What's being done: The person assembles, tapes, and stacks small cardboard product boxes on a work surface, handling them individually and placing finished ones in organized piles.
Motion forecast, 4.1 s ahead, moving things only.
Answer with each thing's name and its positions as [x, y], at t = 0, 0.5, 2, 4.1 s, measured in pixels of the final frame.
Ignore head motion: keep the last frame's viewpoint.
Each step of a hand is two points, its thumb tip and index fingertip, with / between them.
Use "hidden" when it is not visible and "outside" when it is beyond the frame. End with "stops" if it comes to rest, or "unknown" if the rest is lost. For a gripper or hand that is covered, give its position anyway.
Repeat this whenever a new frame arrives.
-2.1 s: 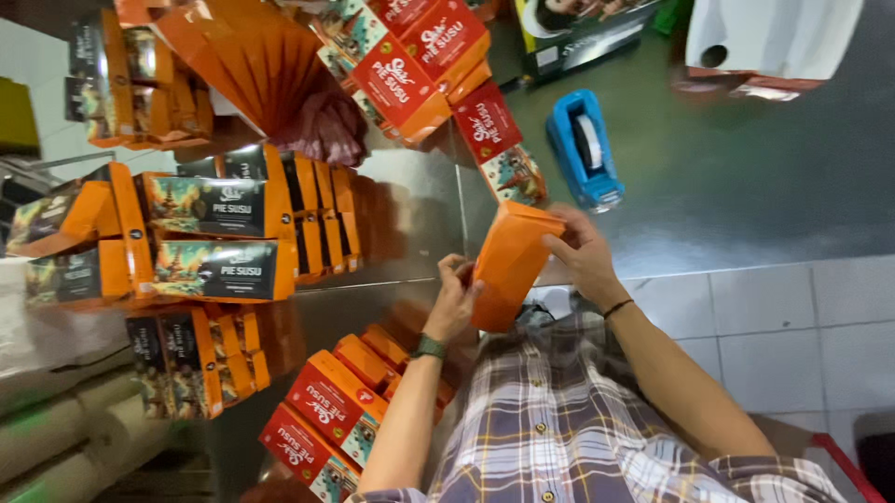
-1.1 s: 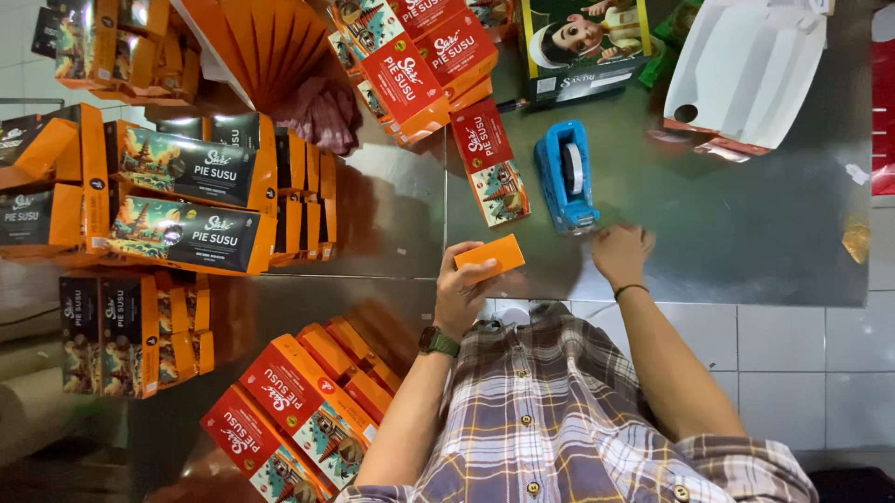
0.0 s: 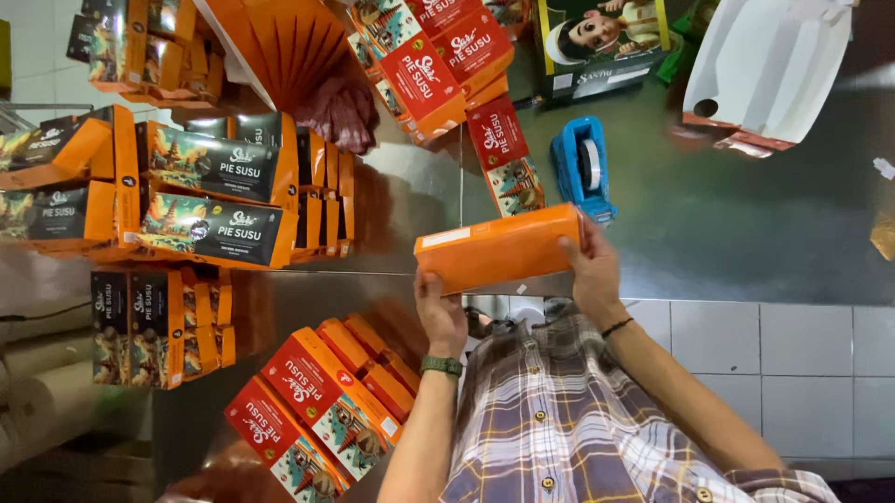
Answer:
red and orange Pie Susu box: [501, 249] [516, 248] [517, 258] [276, 390]
left hand: [438, 277]/[433, 272] [514, 279]/[515, 267] [512, 296]/[513, 294] [241, 499]/[264, 478]
right hand: [556, 247]/[568, 222] [559, 233]/[558, 221] [511, 269]/[529, 244] [406, 122]/[429, 74]

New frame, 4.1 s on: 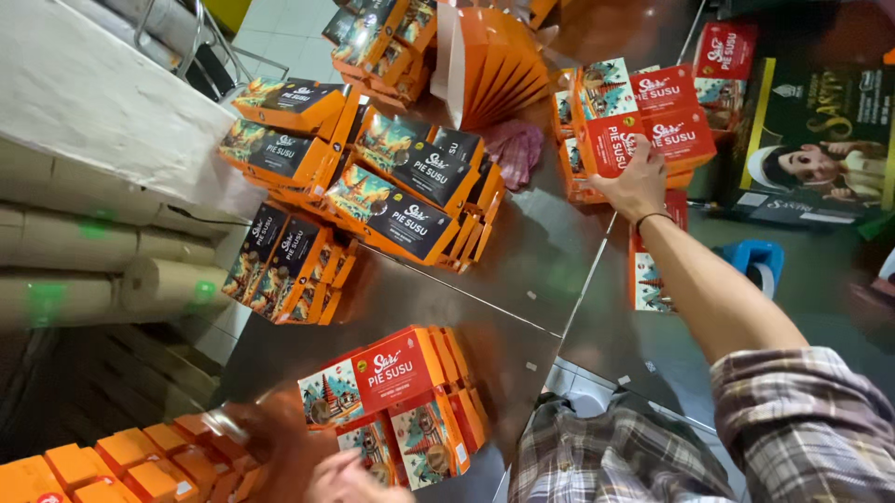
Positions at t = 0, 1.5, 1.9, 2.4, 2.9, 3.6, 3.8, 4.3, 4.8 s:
red and orange Pie Susu box: [611, 119] [650, 339] [651, 335] [651, 332] [652, 332] [695, 340] [689, 345] [674, 336] [678, 349]
left hand: [365, 459]/[380, 448] [632, 358]/[640, 352] [632, 358]/[636, 352] [637, 355]/[629, 350] [627, 352]/[626, 343] [669, 365]/[681, 341] [669, 367]/[675, 348] [659, 357]/[663, 337] [674, 370]/[675, 355]
right hand: [593, 182]/[633, 148] [754, 359]/[742, 362] [733, 378]/[726, 389] [642, 346]/[665, 367] [645, 360]/[637, 366] [796, 345]/[818, 340] [754, 311]/[749, 324] [756, 360]/[750, 366] [684, 357]/[708, 339]

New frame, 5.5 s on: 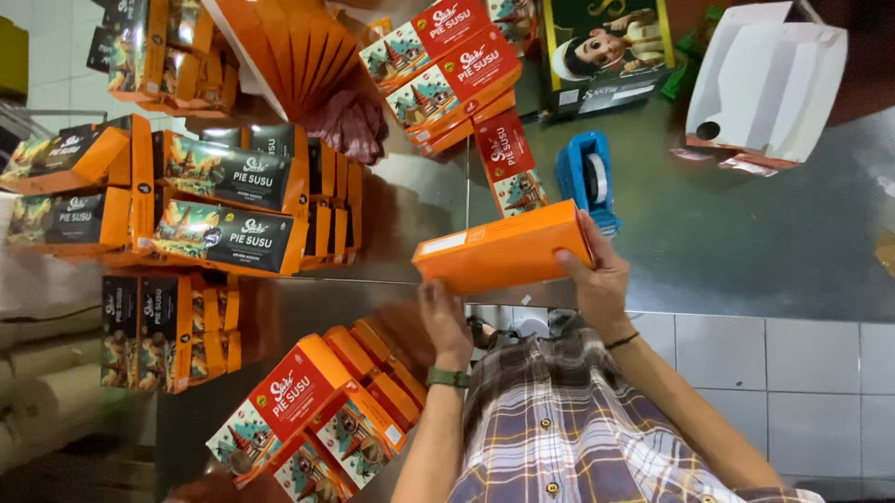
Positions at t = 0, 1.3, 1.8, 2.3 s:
red and orange Pie Susu box: [503, 249] [515, 266] [527, 268] [543, 306]
left hand: [447, 281]/[439, 274] [512, 294]/[512, 273] [522, 306]/[519, 303] [508, 361]/[509, 356]
right hand: [553, 260]/[568, 232] [604, 258]/[602, 255] [512, 280]/[542, 247] [542, 280]/[530, 274]

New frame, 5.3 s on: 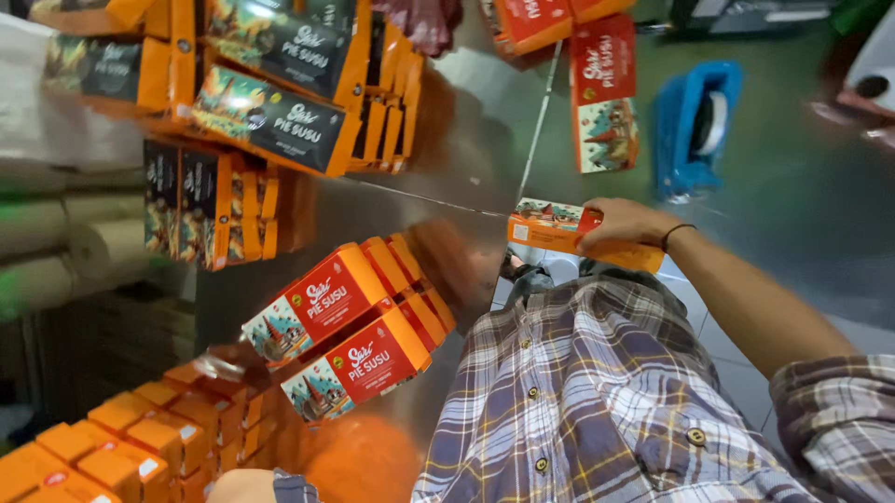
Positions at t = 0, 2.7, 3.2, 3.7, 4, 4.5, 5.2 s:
red and orange Pie Susu box: [580, 235] [594, 227] [594, 227] [589, 219] [597, 220] [606, 211] [591, 196]
right hand: [576, 260]/[578, 218] [641, 237]/[651, 212] [638, 239]/[648, 214] [617, 261]/[624, 213] [629, 235]/[612, 214] [709, 170]/[708, 175] [676, 224]/[671, 226]

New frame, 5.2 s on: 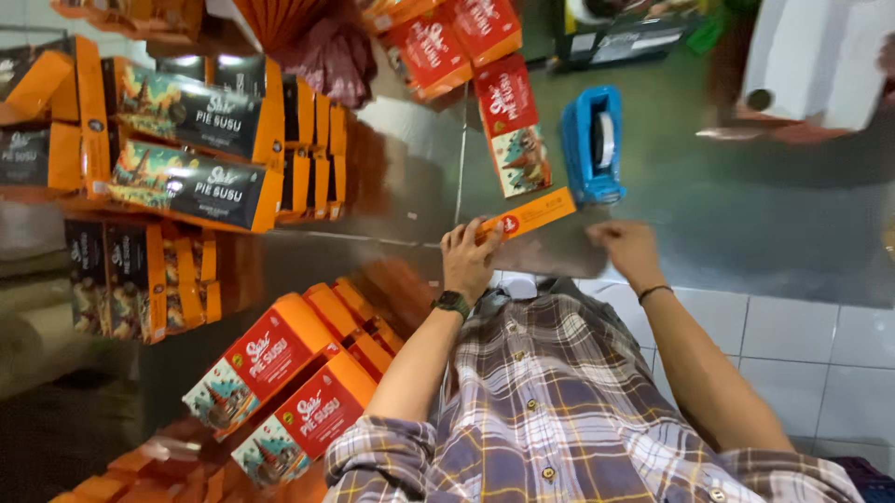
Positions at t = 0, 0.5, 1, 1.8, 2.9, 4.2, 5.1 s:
red and orange Pie Susu box: [520, 219] [519, 220] [511, 223] [510, 232] [506, 231] [503, 242] [500, 235]
left hand: [502, 248]/[508, 228] [506, 248]/[504, 230] [491, 251]/[481, 236] [524, 252]/[518, 230] [520, 249]/[512, 226] [516, 256]/[506, 234] [503, 273]/[502, 257]
right hand: [595, 236]/[592, 237] [509, 239]/[530, 252] [516, 238]/[521, 256] [611, 173]/[616, 181] [525, 232]/[543, 203] [598, 182]/[603, 194] [502, 264]/[504, 271]

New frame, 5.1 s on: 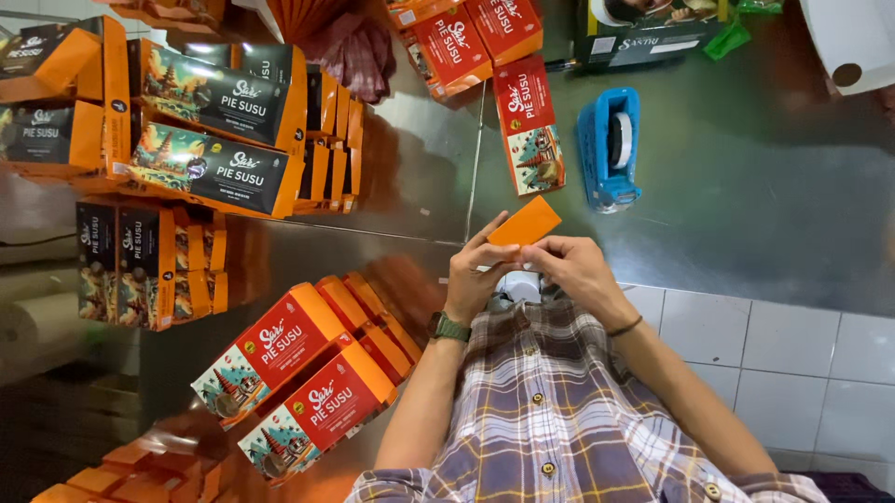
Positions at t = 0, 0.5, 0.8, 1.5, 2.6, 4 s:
red and orange Pie Susu box: [523, 226] [515, 226] [506, 280] [224, 430] [217, 374] hidden
red and orange Pie Susu box: [529, 126] [529, 126] [529, 126] [529, 126] [524, 147] [529, 130]
red and orange Pie Susu box: [427, 7] [427, 7] [427, 7] [427, 7] [427, 7] outside
left hand: [520, 268]/[521, 251] [520, 266]/[514, 254] [534, 335]/[535, 313] [281, 428]/[201, 436] [374, 360]/[363, 355] unknown
right hand: [521, 257]/[522, 265] [514, 246]/[522, 269] [547, 222]/[513, 249] [371, 381]/[345, 363] [510, 208]/[550, 154] [472, 4]/outside

